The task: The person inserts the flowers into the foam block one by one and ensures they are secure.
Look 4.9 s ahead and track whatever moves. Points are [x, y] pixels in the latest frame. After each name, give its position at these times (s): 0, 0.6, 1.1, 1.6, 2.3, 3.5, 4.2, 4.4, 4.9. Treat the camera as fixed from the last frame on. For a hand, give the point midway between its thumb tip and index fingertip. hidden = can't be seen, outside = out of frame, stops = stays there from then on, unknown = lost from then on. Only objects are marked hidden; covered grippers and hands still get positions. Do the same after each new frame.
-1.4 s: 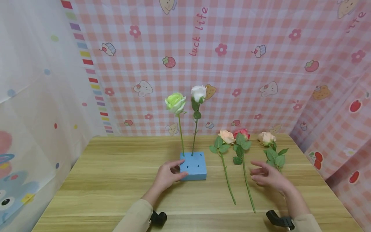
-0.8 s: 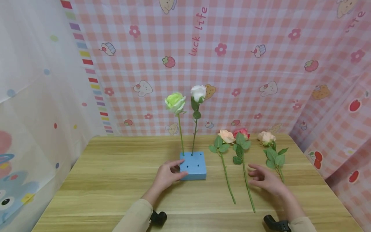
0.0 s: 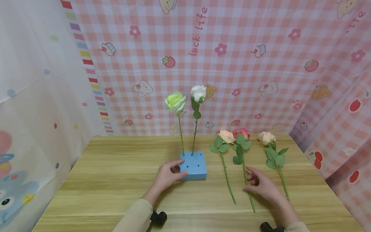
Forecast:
red rose with leafy stem: [242, 157] [242, 157] [243, 157] [243, 157] [240, 155] [235, 133] [227, 128] [225, 127] [221, 121]
right hand: [241, 174] [240, 175] [243, 175] [243, 175] [241, 174] [229, 160] [221, 154] [219, 152] [214, 145]

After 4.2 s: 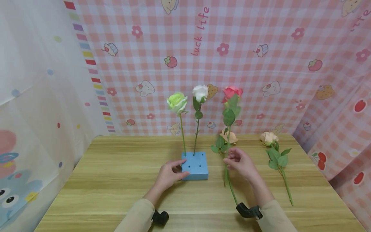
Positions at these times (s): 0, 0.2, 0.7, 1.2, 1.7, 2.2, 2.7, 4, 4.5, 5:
red rose with leafy stem: [229, 128] [227, 127] [223, 121] [220, 116] [216, 113] [215, 112] [213, 113] [210, 116] [209, 119] [209, 121]
right hand: [223, 154] [220, 152] [215, 145] [212, 140] [208, 135] [206, 133] [205, 134] [202, 137] [201, 140] [201, 142]

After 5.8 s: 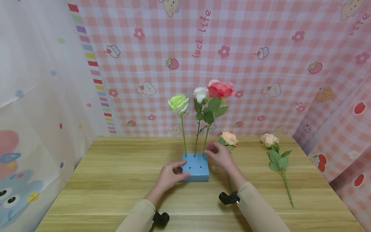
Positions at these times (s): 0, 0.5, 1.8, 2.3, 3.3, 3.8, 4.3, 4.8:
peach rose with leafy stem: [228, 147] [228, 147] [228, 147] [228, 147] [228, 147] [224, 160] stops
right hand: [204, 148] [209, 152] [226, 164] [229, 168] [225, 172] [224, 173] [227, 172] [229, 171]

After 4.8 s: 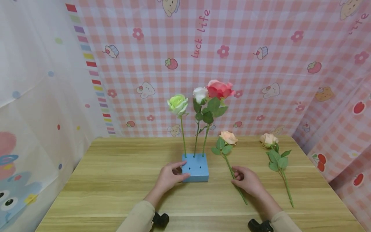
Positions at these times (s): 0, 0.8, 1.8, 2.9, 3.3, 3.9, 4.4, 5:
peach rose with leafy stem: [227, 160] [224, 159] [229, 148] [241, 134] [251, 134] [239, 133] [231, 132] [208, 132]
right hand: [229, 171] [230, 172] [237, 166] [240, 157] [240, 155] [228, 154] [218, 151] [202, 151]

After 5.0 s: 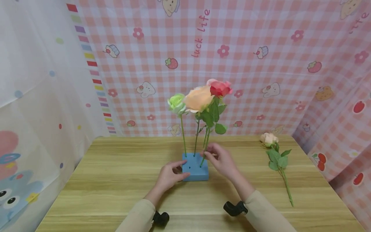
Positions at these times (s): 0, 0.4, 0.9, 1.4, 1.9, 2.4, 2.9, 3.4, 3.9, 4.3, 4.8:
peach rose with leafy stem: [208, 131] [194, 132] [186, 133] [185, 134] [185, 135] stops
right hand: [202, 151] [193, 151] [187, 151] [187, 152] [187, 153] [187, 154] [187, 155] [187, 156] [191, 158] [204, 161] [226, 164]

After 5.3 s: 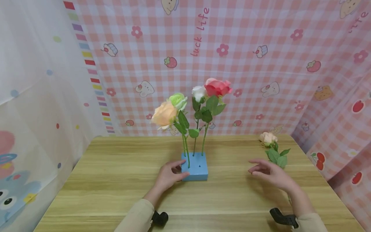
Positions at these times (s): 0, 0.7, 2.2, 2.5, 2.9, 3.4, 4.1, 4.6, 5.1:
pale cream-pink rose with leafy stem: [278, 162] [278, 162] [278, 162] [278, 163] [277, 163] [272, 161] [263, 157] [259, 150] [253, 144]
right hand: [247, 164] [273, 168] [277, 173] [276, 174] [277, 175] [271, 174] [259, 168] [252, 164] [244, 161]

